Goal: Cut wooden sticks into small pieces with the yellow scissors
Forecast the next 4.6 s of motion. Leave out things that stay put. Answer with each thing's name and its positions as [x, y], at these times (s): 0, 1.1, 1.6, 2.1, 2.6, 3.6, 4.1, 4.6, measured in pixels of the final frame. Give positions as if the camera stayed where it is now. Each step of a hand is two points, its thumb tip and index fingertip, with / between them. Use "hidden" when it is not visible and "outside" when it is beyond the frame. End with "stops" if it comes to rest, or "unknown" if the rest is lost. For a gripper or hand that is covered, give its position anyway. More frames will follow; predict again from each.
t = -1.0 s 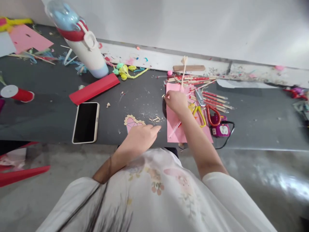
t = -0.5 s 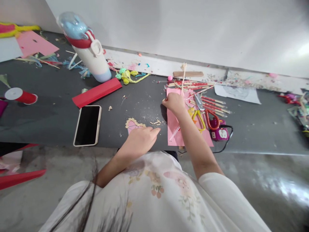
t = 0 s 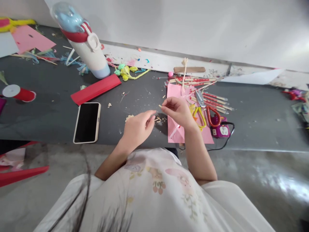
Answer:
short wooden stick piece: [160, 106] [161, 116] [162, 118] [159, 121] [163, 121] [170, 113] [175, 115] [174, 114]
left hand: [152, 118]/[155, 112] [154, 118]/[157, 113] [157, 122]/[157, 117] [158, 123]/[157, 121] [157, 123]/[157, 123] [166, 114]/[163, 115] [172, 115]/[167, 115] [170, 114]/[166, 115]
right hand: [161, 108]/[163, 107] [165, 119]/[165, 118] [165, 119]/[166, 118] [162, 123]/[162, 122] [168, 123]/[167, 122] [242, 118]/[237, 119] [225, 109]/[222, 107] [222, 109]/[220, 107]

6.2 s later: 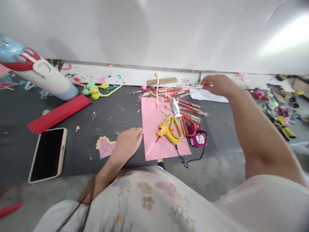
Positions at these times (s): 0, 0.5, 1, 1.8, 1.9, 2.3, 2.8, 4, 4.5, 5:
short wooden stick piece: [143, 132] hidden hidden [118, 114] stops
long wooden stick: [192, 90] [222, 83] [195, 102] [136, 142] [133, 146] [131, 151] [140, 154] [138, 164] [126, 167] [120, 169]
left hand: [141, 132]/[142, 134] [141, 133]/[142, 134] [126, 123]/[129, 122] [136, 146]/[137, 139] [138, 150]/[138, 145] [130, 155]/[131, 152] [131, 167]/[131, 167] [137, 168]/[138, 166] [134, 167]/[135, 166] [135, 166]/[135, 165]
right hand: [205, 87]/[201, 86] [236, 74]/[239, 75] unknown

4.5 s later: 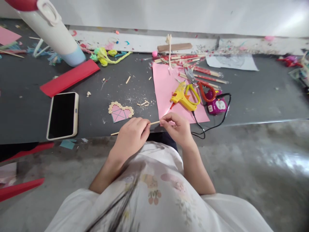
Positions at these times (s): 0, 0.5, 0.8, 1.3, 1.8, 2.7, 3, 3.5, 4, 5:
long wooden stick: [140, 126] [133, 129] [132, 128] [131, 128] [130, 127] [129, 128] [128, 127] [126, 126] [128, 127] [132, 129]
scissors with yellow and red handles: [195, 83] [195, 83] [195, 83] [195, 83] [195, 83] [196, 83] [208, 81] [201, 108] [177, 133] [167, 137]
left hand: [149, 126]/[149, 127] [150, 126]/[148, 127] [148, 125]/[148, 126] [149, 125]/[148, 126] [148, 124]/[147, 125] [146, 123]/[146, 125] [145, 122]/[146, 124] [140, 117]/[141, 118] [142, 119]/[143, 120] [147, 124]/[148, 123]
right hand: [161, 121]/[161, 122] [160, 123]/[159, 122] [163, 123]/[161, 122] [167, 123]/[164, 123] [188, 108]/[185, 107] [194, 92]/[202, 82] [203, 94]/[216, 80] [196, 118]/[194, 111] [176, 151]/[172, 127] [159, 151]/[164, 129]

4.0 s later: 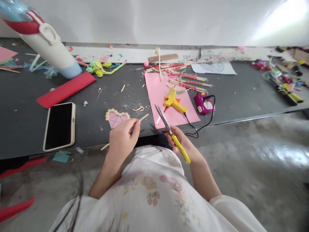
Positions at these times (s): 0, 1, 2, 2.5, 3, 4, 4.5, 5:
long wooden stick: [126, 131] [129, 133] [140, 127] [125, 137] [125, 137] [120, 142] stops
scissors with yellow and red handles: [171, 133] [163, 138] [155, 139] [153, 139] [153, 139] [151, 142] stops
left hand: [138, 123]/[139, 124] [143, 127]/[144, 127] [138, 130]/[140, 132] [138, 129]/[138, 135] [137, 129]/[139, 134] [138, 131]/[139, 133] [137, 132]/[139, 134] [137, 133]/[139, 136]
right hand: [171, 150]/[167, 129] [157, 152]/[160, 131] [152, 151]/[155, 134] [150, 153]/[153, 135] [151, 154]/[152, 135] [148, 154]/[150, 141] [149, 156]/[151, 140] [149, 158]/[152, 139]

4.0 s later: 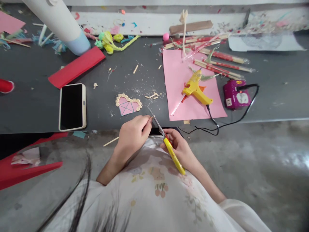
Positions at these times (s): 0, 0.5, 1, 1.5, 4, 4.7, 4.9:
long wooden stick: [129, 131] [130, 131] [130, 131] [130, 130] hidden [131, 124] [132, 125]
scissors with yellow and red handles: [164, 135] [164, 136] [164, 136] [164, 136] [159, 117] [164, 129] [165, 129]
left hand: [149, 121]/[150, 123] [149, 123]/[150, 125] [148, 124]/[150, 127] [147, 123]/[149, 127] [145, 109]/[149, 107] [146, 112]/[145, 123] [146, 113]/[145, 124]
right hand: [158, 146]/[161, 133] [159, 149]/[162, 132] [159, 151]/[163, 131] [160, 147]/[162, 132] [154, 130]/[160, 112] [159, 146]/[165, 120] [160, 146]/[165, 121]

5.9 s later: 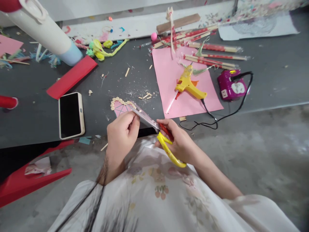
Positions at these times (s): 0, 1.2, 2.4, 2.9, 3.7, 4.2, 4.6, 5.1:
long wooden stick: [121, 129] [115, 123] hidden hidden [116, 120] [132, 130] [135, 129] [136, 129]
scissors with yellow and red handles: [158, 130] [152, 128] hidden hidden [157, 122] [161, 129] [163, 131] [163, 131]
left hand: [136, 117]/[135, 128] [137, 112]/[136, 120] [175, 115]/[176, 115] [171, 116]/[180, 117] [127, 114]/[132, 109] [140, 125]/[143, 131] [143, 127]/[144, 134] [143, 127]/[144, 135]

